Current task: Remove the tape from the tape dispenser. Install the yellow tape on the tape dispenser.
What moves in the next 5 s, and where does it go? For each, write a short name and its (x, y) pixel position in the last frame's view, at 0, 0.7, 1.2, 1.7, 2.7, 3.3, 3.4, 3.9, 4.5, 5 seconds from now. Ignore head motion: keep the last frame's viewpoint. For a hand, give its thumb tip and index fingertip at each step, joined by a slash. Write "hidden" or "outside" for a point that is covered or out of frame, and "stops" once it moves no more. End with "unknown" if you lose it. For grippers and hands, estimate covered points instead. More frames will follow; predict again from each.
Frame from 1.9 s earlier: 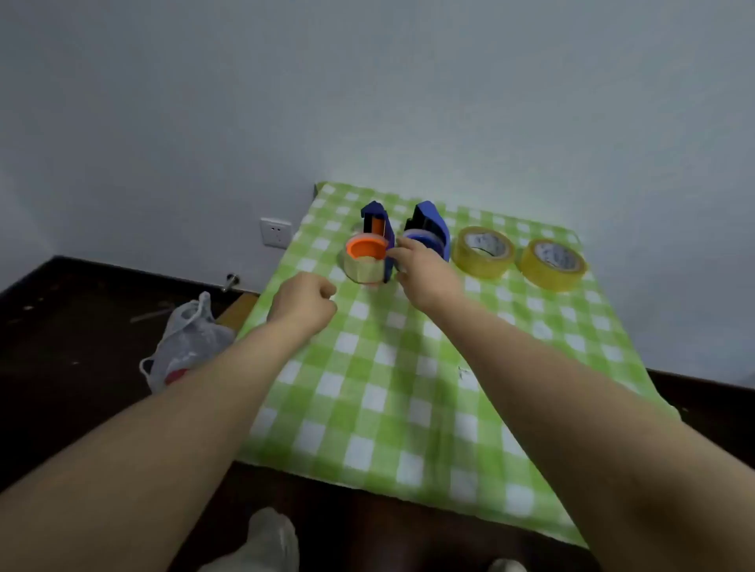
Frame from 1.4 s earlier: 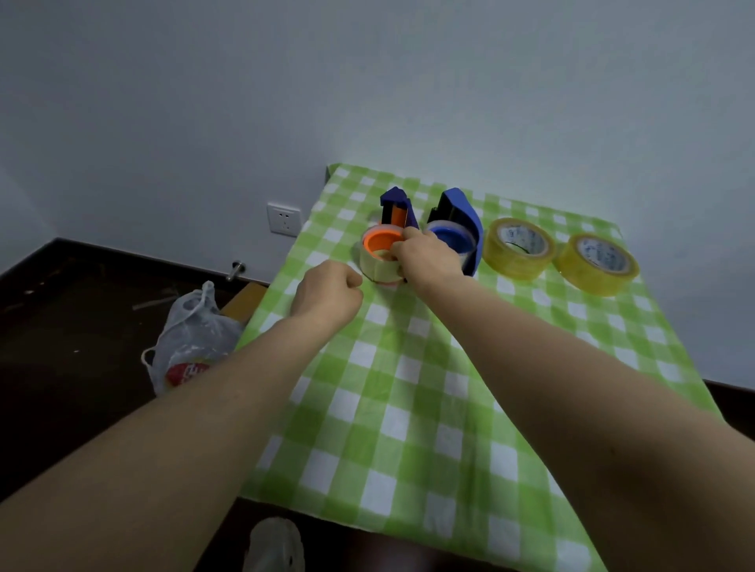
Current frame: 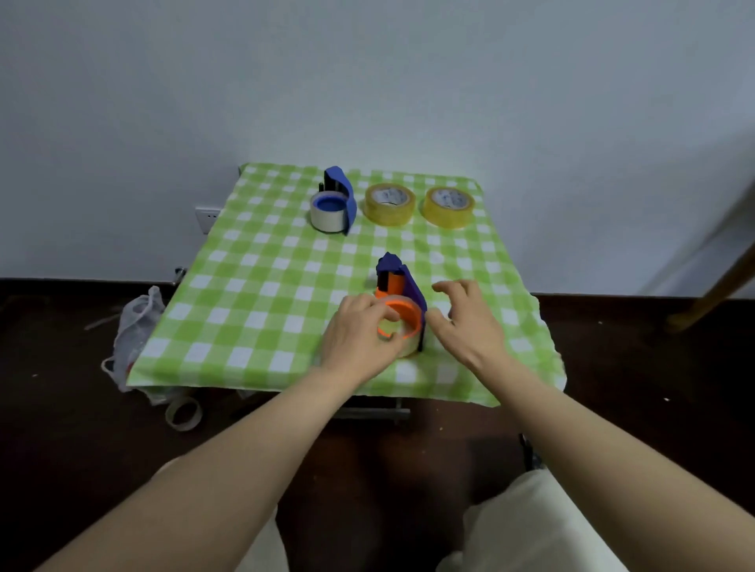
thin pale tape roll: (398, 326) (390, 323) (392, 321) (388, 287) (304, 309) stops
yellow tape roll: (389, 204) (389, 204) (389, 204) (389, 204) (389, 204) (389, 204) (389, 203) (389, 191) (399, 241) (392, 304)
left hand: (398, 332)/(395, 316) (409, 341)/(402, 334) (408, 339)/(402, 331) (390, 305)/(384, 287) (357, 245)/(358, 229) (355, 220)/(362, 212) (354, 222)/(361, 215) (343, 223)/(350, 212) (351, 289)/(354, 277) (339, 312)/(353, 311)
right hand: (425, 308)/(432, 283) (439, 296)/(443, 287) (452, 309)/(436, 290) (444, 296)/(437, 293) (426, 223)/(421, 214) (400, 213)/(389, 201) (400, 211)/(390, 204) (394, 205)/(394, 195) (412, 270)/(401, 245) (399, 335)/(382, 309)

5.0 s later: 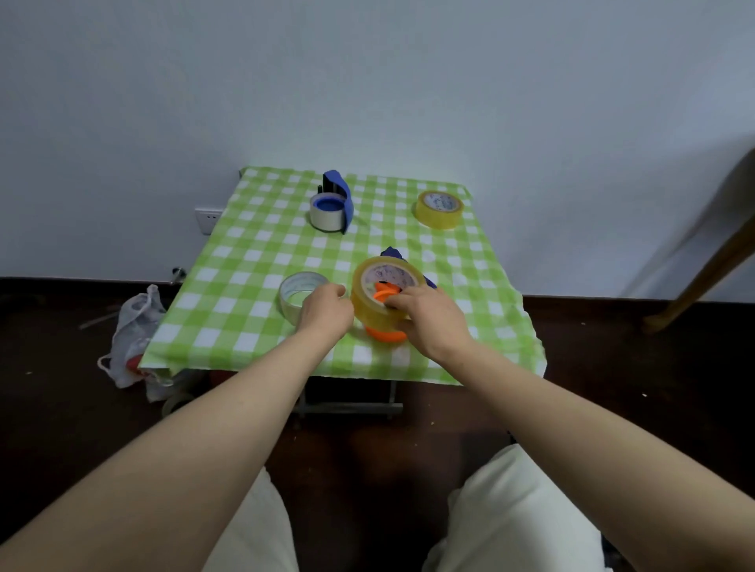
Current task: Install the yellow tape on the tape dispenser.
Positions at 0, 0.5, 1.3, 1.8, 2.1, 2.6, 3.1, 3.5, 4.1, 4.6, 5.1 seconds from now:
orange and navy tape dispenser: (395, 295) (395, 295) (398, 294) (400, 278) (390, 289) (387, 296) (383, 301) (383, 303) (387, 297) (386, 292) (384, 287)
yellow tape roll: (388, 292) (392, 302) (393, 316) (388, 297) (376, 297) (379, 309) (382, 304) (379, 303) stops
left hand: (340, 299)/(352, 300) (372, 292)/(364, 324) (381, 315)/(369, 321) (366, 283)/(372, 289) (385, 275)/(397, 278) (381, 305)/(400, 302) (382, 320)/(395, 292) (376, 303)/(381, 291) (375, 287)/(379, 295) (379, 289)/(377, 299) (378, 297)/(381, 297)
right hand: (395, 320)/(380, 297) (404, 329)/(384, 307) (408, 303)/(434, 286) (407, 301)/(416, 295) (381, 305)/(383, 312) (387, 282)/(390, 302) (395, 272)/(383, 287) (392, 270)/(379, 288) (382, 287)/(379, 293) (383, 280)/(380, 294) (392, 271)/(377, 294)

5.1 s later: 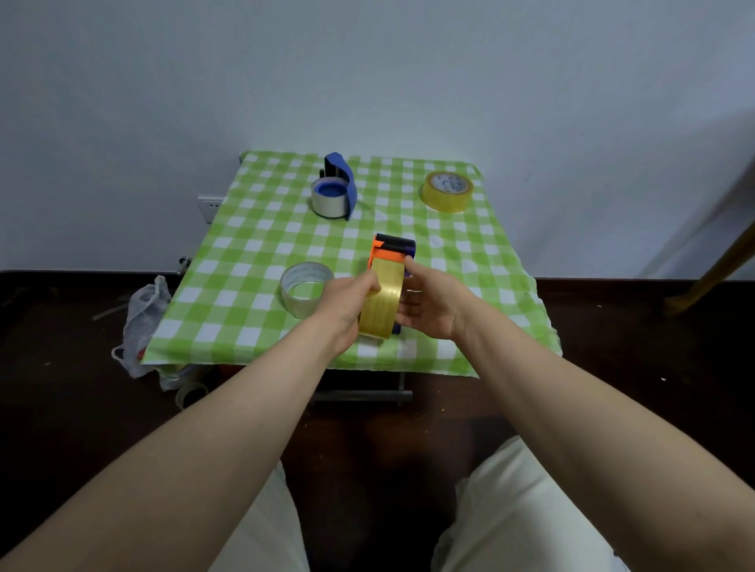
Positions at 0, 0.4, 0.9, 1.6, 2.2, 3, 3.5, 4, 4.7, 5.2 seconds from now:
left hand: (382, 288)/(385, 288) (397, 278)/(390, 288) (380, 270)/(380, 283) (389, 276)/(385, 287) (382, 280)/(384, 291) (381, 289)/(381, 299) (381, 290)/(389, 293) (383, 271)/(382, 282) (380, 279)/(385, 291) (386, 282)/(387, 294)
right hand: (397, 260)/(381, 284) (394, 270)/(386, 285) (390, 280)/(377, 291) (389, 287)/(386, 288) (381, 283)/(375, 286) (384, 268)/(381, 287) (392, 266)/(382, 282) (389, 293)/(383, 287) (382, 300)/(376, 300) (383, 285)/(383, 298)

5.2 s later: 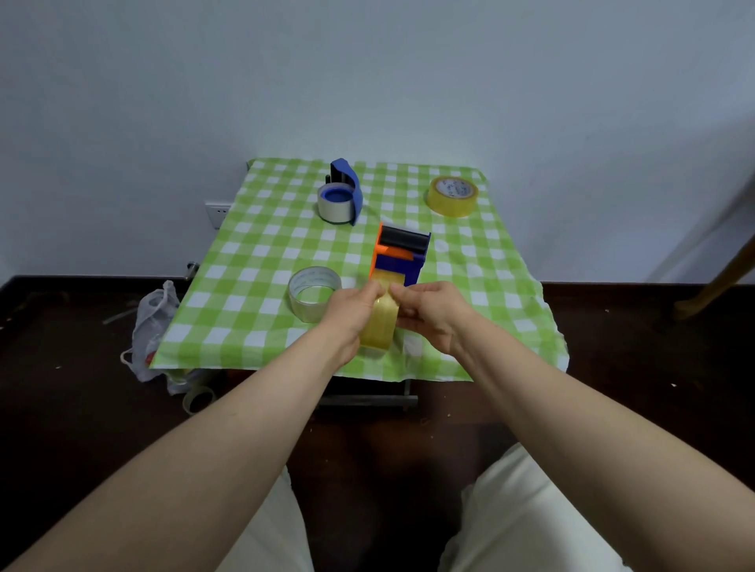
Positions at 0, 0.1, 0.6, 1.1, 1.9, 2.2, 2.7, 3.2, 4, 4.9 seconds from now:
left hand: (391, 287)/(392, 298) (389, 283)/(392, 297) (387, 286)/(387, 295) (381, 290)/(388, 284) (382, 302)/(390, 288) (389, 286)/(395, 285) (387, 284)/(396, 284) (383, 293)/(393, 284) (376, 291)/(397, 291) (388, 287)/(397, 281)
right hand: (388, 289)/(388, 303) (387, 298)/(383, 307) (382, 320)/(378, 303) (379, 318)/(375, 301) (379, 313)/(375, 296) (375, 311)/(373, 300) (371, 313)/(369, 302) (375, 312)/(374, 300) (381, 314)/(380, 298) (402, 272)/(396, 263)

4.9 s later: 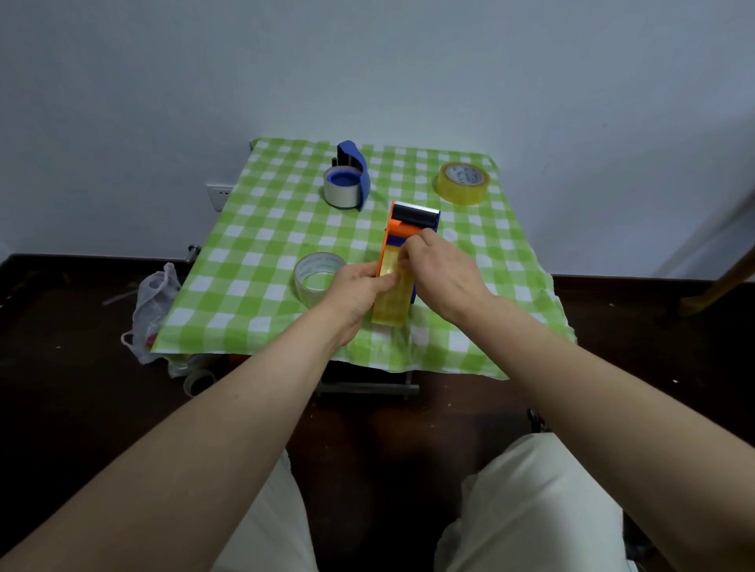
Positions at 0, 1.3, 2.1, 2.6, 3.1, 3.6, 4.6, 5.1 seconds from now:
orange and navy tape dispenser: (405, 250) (413, 263) (413, 258) (410, 257) (409, 258) (408, 253) stops
left hand: (398, 276)/(407, 270) (420, 269)/(402, 295) (422, 268)/(420, 286) (419, 277)/(406, 290) (412, 265)/(382, 291) (412, 259)/(386, 288) (422, 264)/(412, 282) (411, 261)/(412, 278)
right hand: (412, 261)/(407, 252) (420, 251)/(424, 252) (430, 219)/(435, 222) (424, 227)/(437, 227) (426, 221)/(434, 223) (422, 212)/(430, 220) (422, 205)/(433, 211) (427, 194)/(438, 200)

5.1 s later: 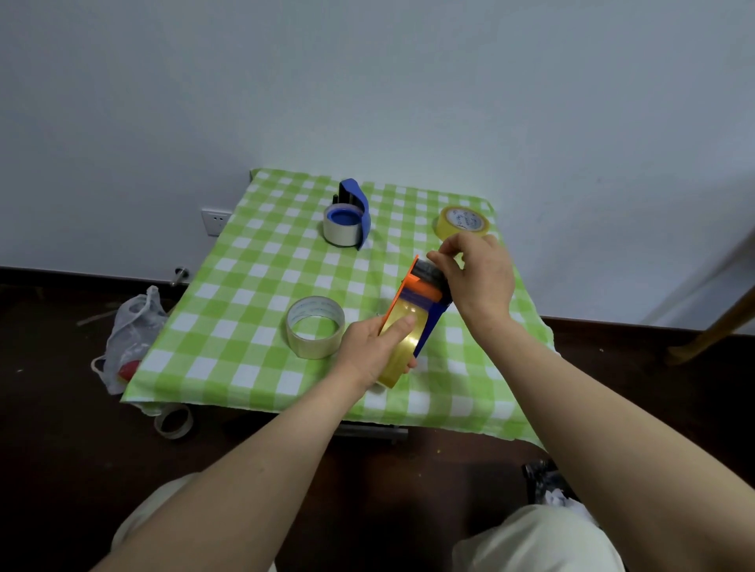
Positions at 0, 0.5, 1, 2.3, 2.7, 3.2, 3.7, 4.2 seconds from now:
left hand: (415, 316)/(414, 332) (413, 311)/(412, 337) (410, 318)/(409, 343) (411, 317)/(412, 342) (414, 314)/(414, 344) (415, 314)/(412, 345) stops
right hand: (434, 246)/(444, 253) (427, 251)/(438, 256) (431, 275)/(421, 276) (440, 250)/(445, 259) (452, 239)/(455, 245) (451, 248)/(461, 258) (437, 274)/(448, 270) (452, 277)/(449, 275)

